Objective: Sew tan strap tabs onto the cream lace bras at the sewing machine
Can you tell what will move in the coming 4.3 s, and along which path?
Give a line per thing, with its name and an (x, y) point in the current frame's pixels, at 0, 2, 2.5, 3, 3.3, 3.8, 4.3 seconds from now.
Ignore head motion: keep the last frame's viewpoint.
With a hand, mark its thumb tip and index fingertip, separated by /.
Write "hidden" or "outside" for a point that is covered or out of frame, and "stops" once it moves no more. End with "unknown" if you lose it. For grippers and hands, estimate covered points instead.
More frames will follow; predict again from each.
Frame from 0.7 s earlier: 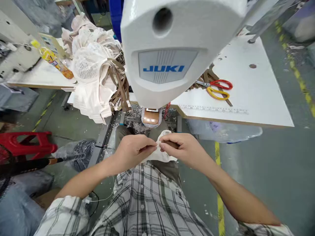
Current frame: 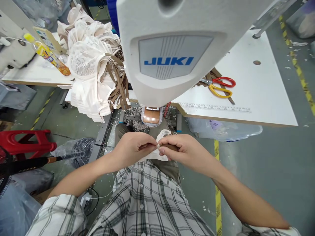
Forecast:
cream lace bra with tan strap: (158, 149) (164, 149) (167, 145) (168, 156) (163, 152) (162, 147) (159, 132)
right hand: (161, 149)/(160, 154) (173, 148)/(173, 149) (174, 146)/(174, 149) (168, 146)/(167, 146) (165, 146)/(162, 147) (160, 143)/(160, 145) (156, 116)/(168, 117)

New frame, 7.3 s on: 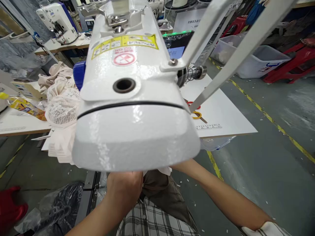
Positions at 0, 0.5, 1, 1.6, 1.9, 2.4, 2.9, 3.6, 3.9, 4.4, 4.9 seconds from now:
cream lace bra with tan strap: (157, 170) (153, 170) (148, 171) (128, 208) (140, 190) (147, 185) (146, 186) (158, 182) (156, 186) (151, 191) (147, 190)
red and yellow scissors: (195, 112) (195, 112) (195, 112) (195, 112) (195, 112) (195, 112) (195, 112) (191, 108) (190, 112) (189, 196) (157, 192)
left hand: (135, 167)/(141, 157) (134, 167)/(139, 158) (136, 180)/(138, 175) (103, 202)/(99, 219) (117, 183)/(119, 188) (132, 180)/(134, 186) (129, 182)/(133, 191) (143, 177)/(140, 185) (143, 178)/(142, 186) (136, 176)/(142, 184) (136, 181)/(139, 188)

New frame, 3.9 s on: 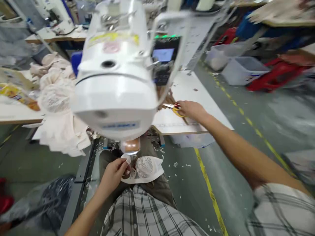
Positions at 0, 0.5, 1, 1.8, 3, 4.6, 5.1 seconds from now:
cream lace bra with tan strap: (142, 169) (137, 172) (133, 172) (130, 173) (134, 172) (140, 153) (140, 153)
red and yellow scissors: (176, 108) (173, 175) (147, 174) (143, 176) (171, 120) hidden hidden
left hand: (130, 162)/(130, 169) (125, 160)/(129, 167) (125, 165)/(127, 170) (123, 160)/(124, 167) (113, 160)/(119, 158) (126, 148)/(128, 145) (127, 148)/(129, 145)
right hand: (178, 111)/(178, 106) (172, 181)/(168, 169) (145, 178)/(142, 169) (141, 181)/(138, 169) (169, 122)/(170, 119) unknown

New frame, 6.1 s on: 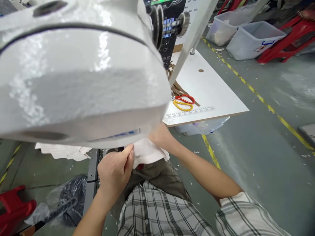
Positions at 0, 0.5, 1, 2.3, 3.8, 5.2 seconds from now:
cream lace bra with tan strap: (148, 152) (147, 151) (145, 155) (145, 175) (161, 165) (123, 186)
left hand: (130, 153)/(132, 146) (128, 154)/(130, 149) (124, 157)/(127, 150) (132, 185)/(133, 191) (119, 161)/(114, 153) (95, 156)/(98, 162)
right hand: (136, 126)/(138, 127) (137, 127)/(137, 128) (140, 130)/(140, 130) (148, 202)/(146, 210) (168, 160)/(168, 162) unknown

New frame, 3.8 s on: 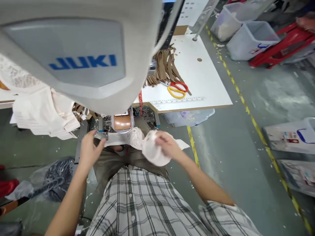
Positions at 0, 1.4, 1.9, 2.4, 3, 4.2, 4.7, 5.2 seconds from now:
cream lace bra with tan strap: (147, 144) (107, 161) (137, 157) (138, 157) (120, 163) (105, 160) (107, 154) (111, 151)
left hand: (106, 140)/(101, 133) (80, 133)/(83, 139) (53, 146)/(49, 148) (36, 157)/(42, 160) (116, 163)/(112, 172) (121, 162)/(121, 166) (117, 149)/(118, 152) (121, 149)/(123, 146)

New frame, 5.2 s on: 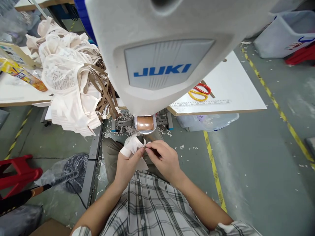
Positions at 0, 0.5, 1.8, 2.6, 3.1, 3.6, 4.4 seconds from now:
cream lace bra with tan strap: (133, 149) (137, 149) (141, 147) (143, 145) (126, 132) (128, 126) (129, 126)
left hand: (144, 148)/(144, 145) (147, 156)/(147, 157) (151, 154)/(150, 156) (151, 149)/(149, 150) (90, 150)/(102, 121) (140, 144)/(145, 127) (143, 135)/(151, 118)
right hand: (149, 148)/(145, 148) (153, 154)/(151, 158) (154, 155)/(153, 152) (156, 151)/(158, 154) (154, 137)/(156, 137) unknown

